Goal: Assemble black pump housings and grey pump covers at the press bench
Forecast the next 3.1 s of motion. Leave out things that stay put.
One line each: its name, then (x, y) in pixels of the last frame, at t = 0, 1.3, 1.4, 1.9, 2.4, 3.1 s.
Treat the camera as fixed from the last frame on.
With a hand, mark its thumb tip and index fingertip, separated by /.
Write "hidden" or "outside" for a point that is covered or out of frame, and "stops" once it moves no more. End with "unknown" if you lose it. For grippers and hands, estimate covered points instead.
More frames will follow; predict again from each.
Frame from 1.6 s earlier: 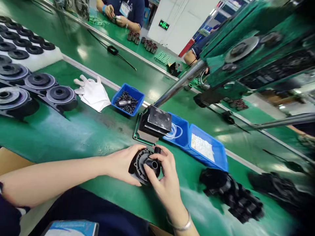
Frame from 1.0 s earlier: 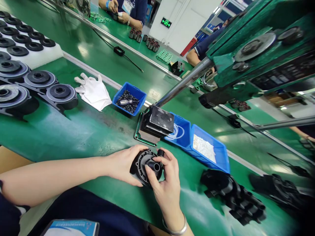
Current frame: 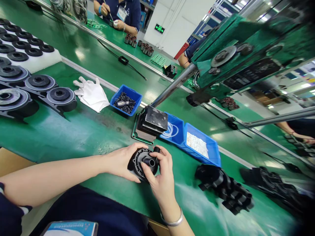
black pump housing: (146, 164) (172, 111) (172, 111) (174, 111) (174, 112) (157, 163)
grey pump cover: (138, 166) (168, 118) (168, 118) (170, 118) (168, 119) (152, 166)
press lever with red knob: (281, 118) hidden hidden outside outside outside
left hand: (138, 184)/(147, 148) (172, 129)/(177, 104) (171, 129)/(176, 104) (170, 128)/(173, 104) (169, 128)/(173, 104) (154, 183)/(155, 146)

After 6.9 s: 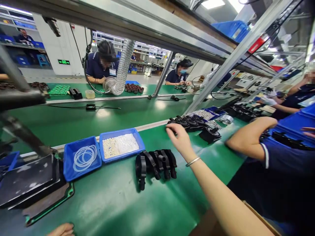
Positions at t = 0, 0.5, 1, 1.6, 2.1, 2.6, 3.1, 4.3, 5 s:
thin white shaft: hidden hidden hidden (116, 135) (73, 225) outside outside (132, 183) outside
small white washer: hidden hidden hidden hidden (63, 235) outside outside (132, 185) outside
black pump housing: (141, 169) (141, 169) (141, 169) (141, 169) (141, 169) (141, 169) (141, 169) (141, 169) (85, 202)
right hand: (167, 132)/(166, 129) (119, 143)/(118, 143) (112, 144)/(113, 142) (113, 136)/(114, 135) (68, 229)/(80, 218) outside outside (130, 195)/(129, 193) outside

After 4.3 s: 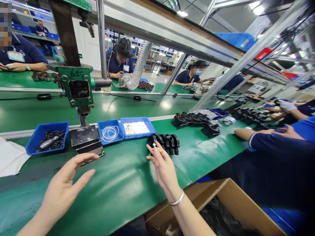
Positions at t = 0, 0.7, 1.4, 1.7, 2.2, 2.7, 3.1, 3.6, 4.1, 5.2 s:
thin white shaft: (154, 144) (126, 166) (103, 167) (103, 167) (105, 170) (105, 172) (104, 173) (111, 176) (100, 183) (99, 180)
small white washer: (154, 146) (125, 165) (101, 166) (101, 166) (103, 169) (102, 169) (101, 168) (111, 171) (100, 176) (99, 174)
black pump housing: (152, 142) (112, 162) (106, 167) (105, 166) (105, 166) (107, 166) (108, 167) (113, 171) (103, 177) (98, 174)
left hand: (95, 170)/(95, 157) (101, 161)/(106, 155) (91, 162)/(98, 157) (93, 164)/(99, 156) (99, 173)/(102, 156) (100, 179)/(105, 158) (97, 168)/(99, 155) (73, 141)/(69, 124) (87, 108)/(89, 106) (87, 149)/(90, 128)
right hand: (153, 150)/(151, 151) (128, 169)/(126, 171) (103, 167)/(104, 174) (103, 167)/(106, 177) (108, 169)/(110, 179) (109, 171)/(110, 180) (116, 154)/(116, 162) (113, 158)/(106, 156) (100, 161)/(99, 154) (102, 160)/(94, 162)

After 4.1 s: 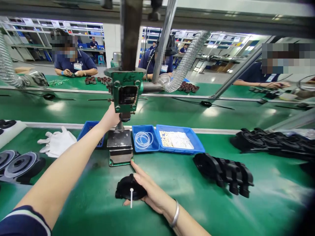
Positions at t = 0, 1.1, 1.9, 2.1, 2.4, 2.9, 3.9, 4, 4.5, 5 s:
thin white shaft: (131, 199) (131, 196) (131, 196) (131, 196) (131, 197) (131, 196) (136, 186) (134, 182) (139, 181) hidden
small white washer: (131, 190) (132, 189) (131, 188) (131, 189) (131, 189) (132, 189) (136, 180) (134, 178) (141, 175) hidden
black pump housing: (131, 188) (131, 189) (131, 188) (131, 189) (131, 189) (130, 189) (135, 180) (134, 178) (142, 173) (124, 177)
grey pump cover: (23, 166) (23, 166) (23, 166) (23, 166) (23, 166) (23, 166) (25, 167) (27, 166) (103, 197) (115, 192)
left hand: (125, 112)/(128, 110) (121, 155)/(126, 133) (122, 151)/(126, 134) (122, 151)/(126, 133) (122, 152)/(126, 132) (123, 153)/(126, 133) (13, 187)/(37, 151) (20, 184)/(39, 153) (109, 215)/(114, 171) (120, 214)/(116, 164)
right hand: (134, 174)/(131, 161) (137, 175)/(127, 171) (136, 174)/(125, 171) (136, 174)/(125, 172) (135, 175)/(124, 172) (135, 174)/(125, 171) (138, 168)/(128, 168) (138, 170)/(127, 167) (145, 166)/(134, 164) (125, 169)/(123, 167)

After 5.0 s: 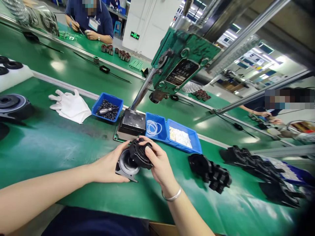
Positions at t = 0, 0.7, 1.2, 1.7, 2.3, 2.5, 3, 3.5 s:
black pump housing: (142, 154) (136, 161) (134, 161) stops
left hand: (127, 181)/(129, 141) (129, 182)/(130, 147) stops
right hand: (145, 148)/(140, 145) (135, 161)/(134, 152) (132, 161)/(131, 153) stops

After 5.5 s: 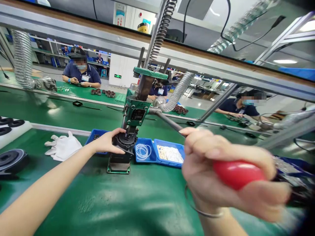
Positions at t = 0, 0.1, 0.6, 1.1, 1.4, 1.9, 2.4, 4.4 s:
press lever with red knob: (181, 130) (177, 132) (174, 128) (172, 128) (178, 116) (167, 86) (167, 86) hidden
black pump housing: (125, 139) (126, 139) (124, 141) (126, 139) (126, 142) (136, 191) (137, 190) (274, 196)
grey pump cover: (125, 146) (125, 145) (123, 147) (125, 145) (125, 149) (132, 200) (131, 199) (268, 201)
left hand: (124, 154)/(126, 134) (124, 154)/(125, 134) (123, 155)/(125, 135) (124, 154)/(125, 133) (125, 159)/(124, 137) (137, 213)/(129, 173) (132, 219)/(132, 177) unknown
right hand: (288, 177)/(212, 159) (276, 195)/(213, 167) (272, 195)/(228, 171) (279, 190)/(234, 166) (298, 160)/(262, 129) (133, 188)/(142, 171) (133, 189)/(140, 170) (264, 193)/(282, 198)

